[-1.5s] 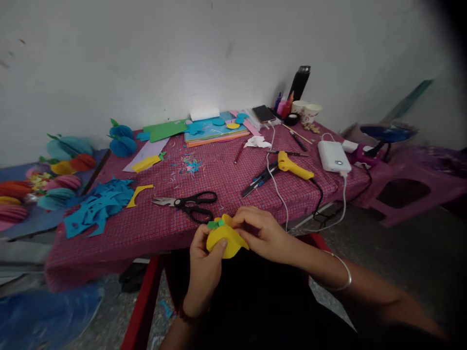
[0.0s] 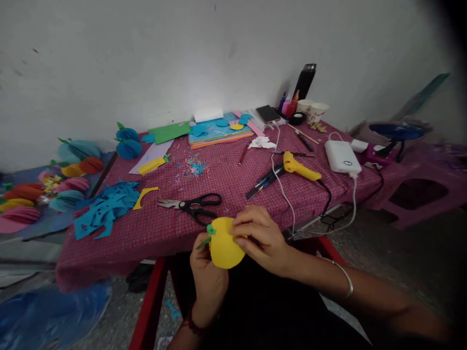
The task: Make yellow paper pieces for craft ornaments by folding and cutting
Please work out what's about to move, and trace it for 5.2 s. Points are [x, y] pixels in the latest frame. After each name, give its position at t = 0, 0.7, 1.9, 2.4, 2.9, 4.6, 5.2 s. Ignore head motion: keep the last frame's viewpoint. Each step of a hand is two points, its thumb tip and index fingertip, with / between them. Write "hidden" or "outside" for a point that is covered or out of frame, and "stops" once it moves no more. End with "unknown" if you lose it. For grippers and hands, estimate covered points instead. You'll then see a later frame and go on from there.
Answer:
yellow paper pumpkin ornament with green stem: [225, 243] [217, 246] [225, 233] [225, 236] [240, 262] [177, 123] [255, 135]
left hand: [230, 242]/[220, 241] [219, 241]/[218, 250] [222, 244]/[219, 243] [186, 252]/[195, 224] [209, 252]/[211, 247] [177, 122]/[174, 124] [252, 121]/[241, 108]
right hand: [238, 238]/[232, 237] [234, 245]/[219, 238] [235, 242]/[234, 233] [236, 233]/[236, 230] [242, 250]/[241, 250] [224, 154]/[223, 160] [265, 140]/[268, 144]

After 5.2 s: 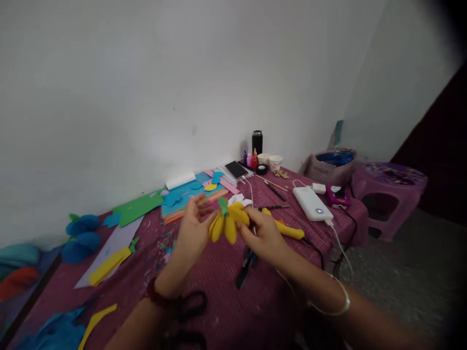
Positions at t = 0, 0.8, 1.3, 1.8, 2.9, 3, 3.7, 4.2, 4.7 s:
yellow paper pumpkin ornament with green stem: [228, 221] outside [177, 347] outside outside outside outside outside outside
left hand: [221, 211]/[208, 196] outside outside outside outside outside outside outside outside/[196, 336]
right hand: [239, 223]/[243, 229] outside outside outside outside outside outside outside outside

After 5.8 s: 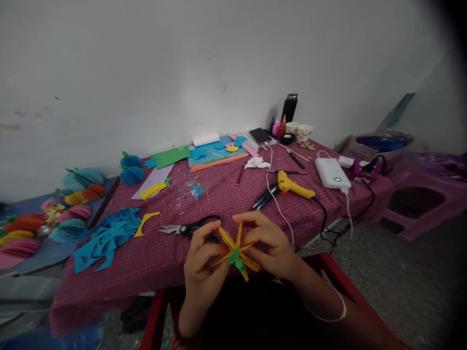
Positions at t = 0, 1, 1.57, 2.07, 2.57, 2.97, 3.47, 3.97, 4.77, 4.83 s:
yellow paper pumpkin ornament with green stem: [236, 253] [234, 256] [236, 253] [234, 255] [234, 251] [224, 247] [225, 239] [228, 241] [230, 251] [232, 253]
left hand: [228, 253]/[229, 255] [221, 255]/[223, 260] [228, 258]/[228, 265] [226, 260]/[224, 258] unknown
right hand: [242, 247]/[240, 250] [244, 249]/[240, 253] [243, 250]/[244, 251] [242, 250]/[237, 253] [255, 256]/[246, 244] [250, 238]/[244, 233] [237, 253]/[235, 218] [237, 252]/[231, 219] [243, 242]/[238, 215] [242, 240]/[238, 215]

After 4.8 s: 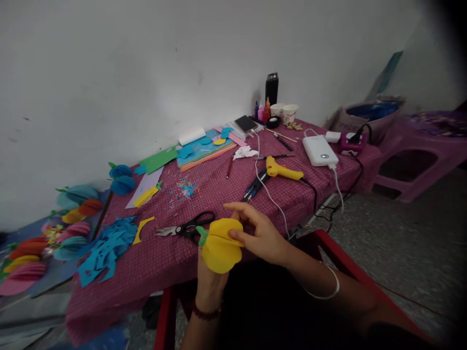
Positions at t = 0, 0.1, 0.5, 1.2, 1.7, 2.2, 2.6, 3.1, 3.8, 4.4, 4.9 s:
yellow paper pumpkin ornament with green stem: [221, 245] [223, 247] [224, 261] [228, 262] [225, 257] [220, 255] [219, 256] [225, 268] [220, 246] [223, 258] [234, 281]
left hand: [214, 235]/[217, 228] [213, 238]/[215, 229] [221, 261]/[219, 258] [226, 257]/[226, 263] [222, 255]/[222, 259] [218, 255]/[220, 256] [218, 254]/[217, 254] [223, 263]/[225, 263] [216, 247]/[217, 257] [219, 256]/[222, 259] [223, 270]/[224, 287]
right hand: [231, 234]/[223, 209] [230, 233]/[223, 209] [227, 252]/[229, 250] [226, 247]/[228, 245] [236, 238]/[226, 245] [235, 234]/[223, 243] [232, 248]/[221, 238] [224, 261]/[222, 243] [232, 231]/[229, 237] [226, 259]/[226, 255] [233, 271]/[235, 273]

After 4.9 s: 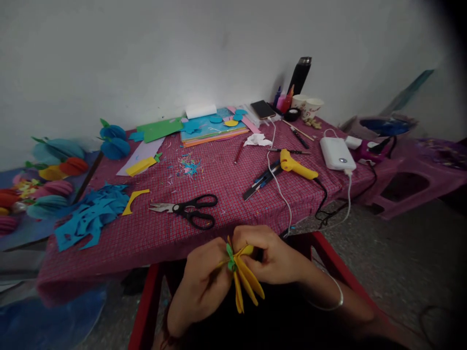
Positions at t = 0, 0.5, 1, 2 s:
yellow paper pumpkin ornament with green stem: [241, 272] [237, 257] [229, 236] [231, 216]
left hand: [230, 259]/[229, 277] [229, 242]/[227, 253] [230, 242]/[222, 223] [212, 238]/[208, 234]
right hand: [240, 261]/[243, 264] [232, 246]/[241, 245] [229, 253]/[234, 227] [234, 218]/[241, 216]

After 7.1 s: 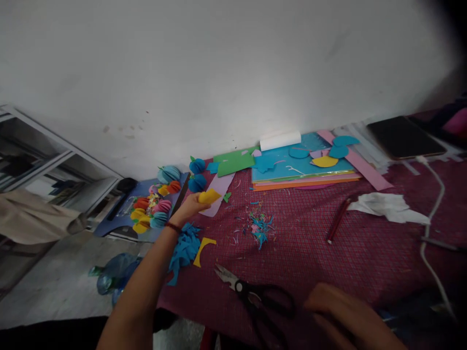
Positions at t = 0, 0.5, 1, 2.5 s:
stack of folded yellow paper pieces: [209, 197] [291, 250] [290, 248] [307, 241]
left hand: [216, 206]/[213, 202] [281, 248]/[283, 252] [280, 250]/[287, 246] [302, 239]/[290, 242]
right hand: [316, 316]/[308, 322] [302, 254]/[293, 249] [299, 261]/[293, 248] [303, 240]/[306, 240]

